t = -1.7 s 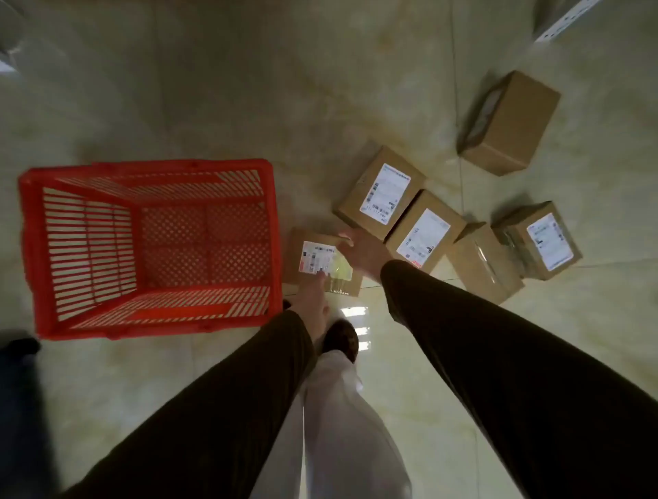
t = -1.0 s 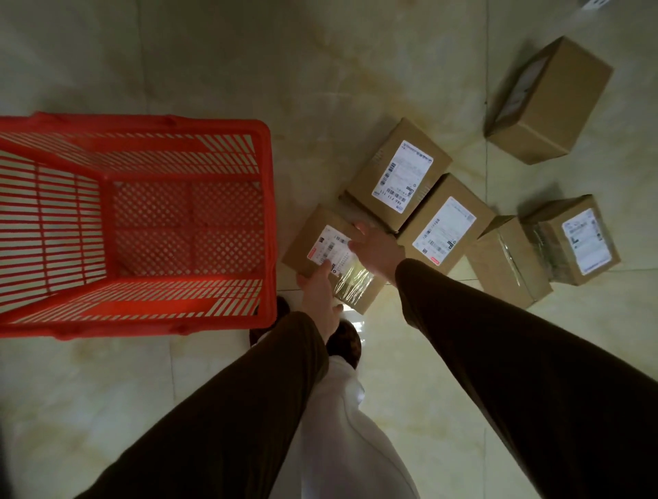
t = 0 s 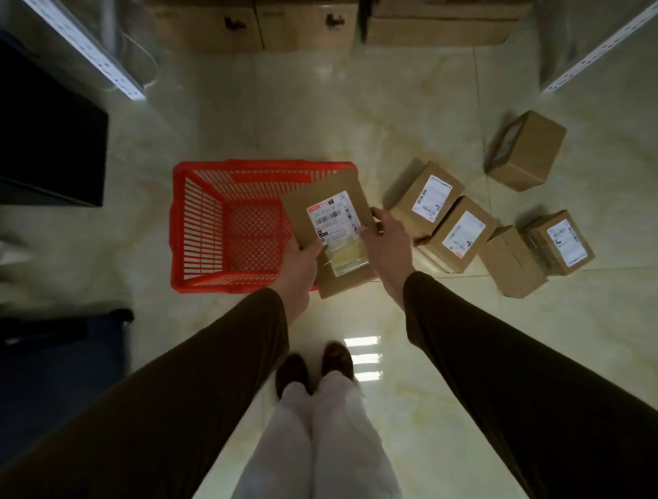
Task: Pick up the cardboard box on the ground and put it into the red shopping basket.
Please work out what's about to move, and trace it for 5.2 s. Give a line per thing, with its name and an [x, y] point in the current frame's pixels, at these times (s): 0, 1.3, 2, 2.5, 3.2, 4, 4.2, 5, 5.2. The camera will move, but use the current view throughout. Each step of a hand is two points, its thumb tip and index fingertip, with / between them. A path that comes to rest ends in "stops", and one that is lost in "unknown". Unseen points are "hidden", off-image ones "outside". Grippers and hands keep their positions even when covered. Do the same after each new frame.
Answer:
cardboard box with label and yellowish tape: [334, 234] [226, 217] [247, 224] [244, 226] [240, 229] stops
left hand: [321, 242]/[314, 227] [199, 223]/[206, 197] [227, 208]/[218, 192] [236, 211]/[238, 190] [234, 221]/[237, 192] [223, 219]/[219, 193] [223, 220]/[221, 201] [372, 263]/[364, 245] [399, 254]/[388, 237]
right hand: [363, 225]/[364, 210] [239, 211]/[268, 189] [260, 235]/[278, 233] [256, 244]/[277, 244] [258, 254]/[263, 260] [259, 239]/[271, 228] [274, 245]/[286, 233] [434, 276]/[439, 267] [459, 264]/[463, 258]

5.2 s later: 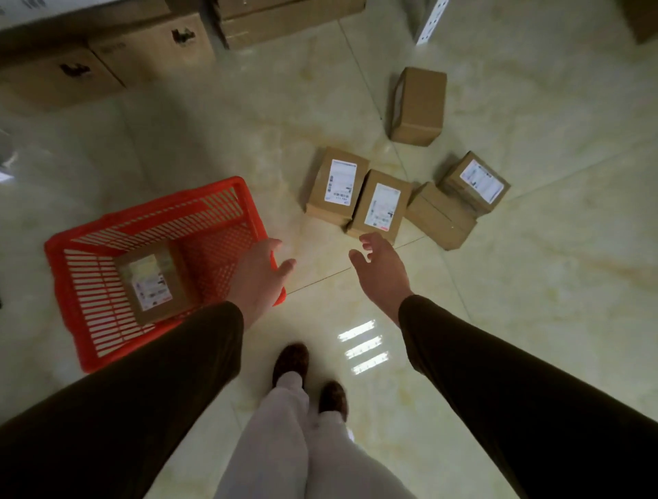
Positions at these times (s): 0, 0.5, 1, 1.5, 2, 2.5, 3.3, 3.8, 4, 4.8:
cardboard box with white label: [339, 183] [339, 183] [339, 183] [336, 183] [331, 152] [288, 171] [183, 259] [179, 262] [190, 256] [206, 262]
left hand: [292, 259]/[280, 245] [352, 221]/[334, 213] [341, 194]/[320, 193] [331, 197]/[332, 201] [323, 171]/[306, 173] [266, 198]/[248, 182] [151, 292]/[127, 263] [139, 275]/[129, 262] [147, 257]/[149, 243] [179, 251]/[176, 235]
right hand: [353, 248]/[360, 239] [401, 191]/[399, 186] [372, 150]/[370, 149] [347, 160]/[343, 156] [354, 121]/[348, 113] [324, 148]/[322, 135] [216, 246]/[220, 235] [196, 251]/[219, 221] [218, 261]/[226, 251] [230, 279]/[239, 276]

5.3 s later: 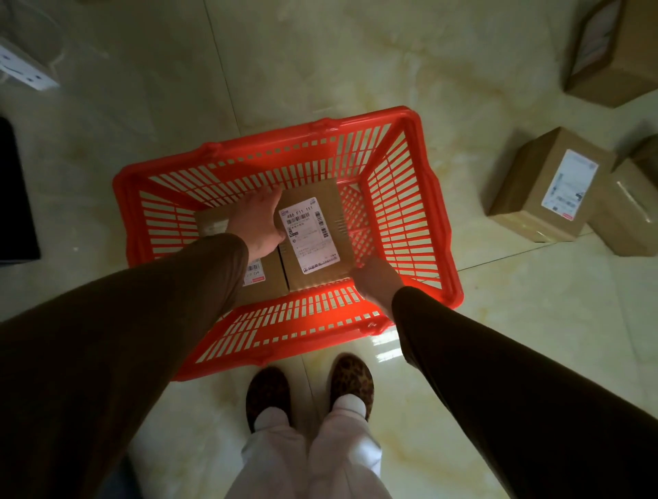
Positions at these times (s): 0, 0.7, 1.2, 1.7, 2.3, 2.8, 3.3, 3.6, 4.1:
flat cardboard box with taped seam: [627, 209] [627, 209] [627, 209] [627, 209] [627, 209] [628, 206] outside outside outside
left hand: [284, 233]/[275, 182] [467, 248]/[448, 192] outside outside outside [636, 224]/[594, 219] outside/[657, 191] outside outside/[622, 223]
right hand: [359, 268]/[357, 279] [568, 275]/[559, 253] outside outside outside outside/[651, 187] outside outside outside

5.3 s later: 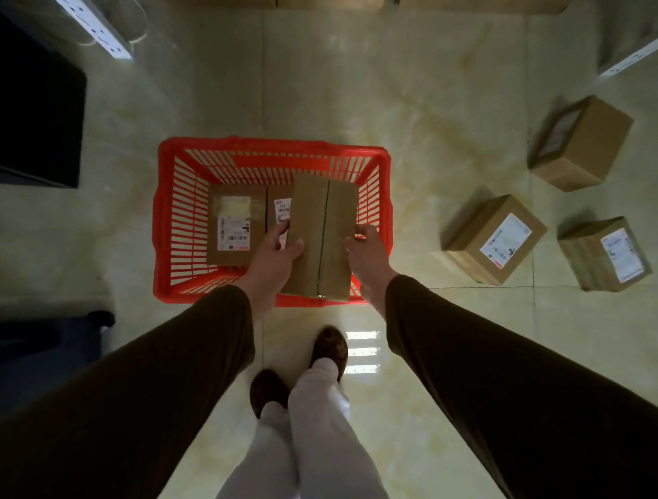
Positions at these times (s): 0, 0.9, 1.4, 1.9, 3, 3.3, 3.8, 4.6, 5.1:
flat cardboard box with taped seam: [322, 237] [339, 230] [339, 229] [343, 223] stops
cardboard box with red-marked white label: [502, 241] [502, 241] [502, 241] [502, 241] [502, 241] [502, 241] [502, 241] [507, 240] [552, 218]
left hand: [302, 238]/[293, 219] [339, 250]/[325, 215] [336, 236]/[335, 208] [334, 235]/[334, 213] [548, 301]/[531, 266] [560, 275]/[540, 244] [543, 252]/[520, 230] [493, 242]/[483, 230] [530, 240]/[514, 219]
right hand: [348, 241]/[350, 227] [354, 227]/[349, 222] [342, 227]/[344, 223] [345, 223]/[341, 220] [615, 322]/[614, 299] [614, 295]/[610, 278] [584, 261]/[575, 253] [522, 255]/[517, 248] [584, 228]/[574, 210]

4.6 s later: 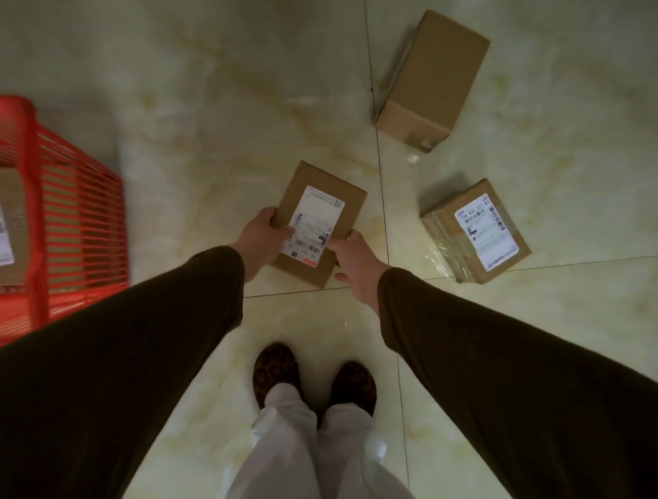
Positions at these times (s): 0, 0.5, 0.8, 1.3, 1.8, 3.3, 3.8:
cardboard box with red-marked white label: [314, 224] [233, 185] outside outside outside outside outside
left hand: [289, 229]/[284, 214] [189, 227]/[168, 192] outside outside outside outside outside
right hand: [324, 245]/[332, 234] [277, 198]/[284, 167] [64, 219]/[87, 177] outside outside outside outside

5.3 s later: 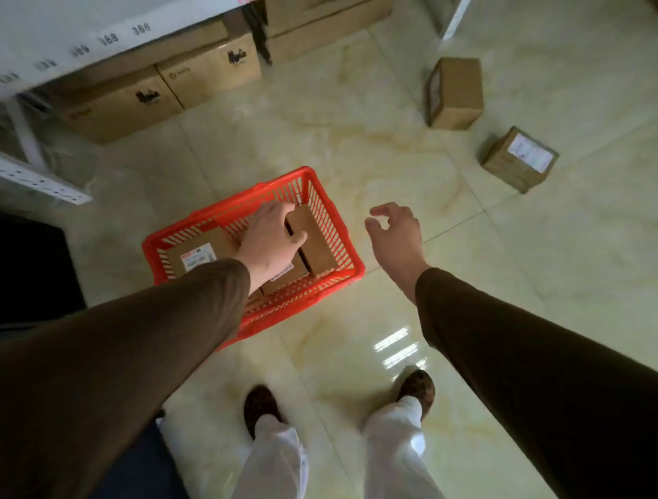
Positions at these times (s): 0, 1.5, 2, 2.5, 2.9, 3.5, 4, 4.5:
plain-topped cardboard box with side label: [456, 93] [456, 93] [456, 93] [449, 95] [449, 72] [392, 116] [304, 198] [271, 246]
left hand: [304, 229]/[293, 205] [500, 88]/[476, 83] [462, 81]/[442, 81] [450, 95]/[440, 96] [451, 80]/[445, 75] [401, 126]/[375, 121] [303, 220]/[287, 211] [264, 270]/[236, 264]
right hand: [372, 217]/[371, 213] [533, 80]/[526, 79] [494, 84]/[489, 80] [478, 95]/[475, 92] [492, 71]/[490, 63] [440, 117]/[439, 102] [344, 205]/[343, 191] [284, 233]/[303, 202]

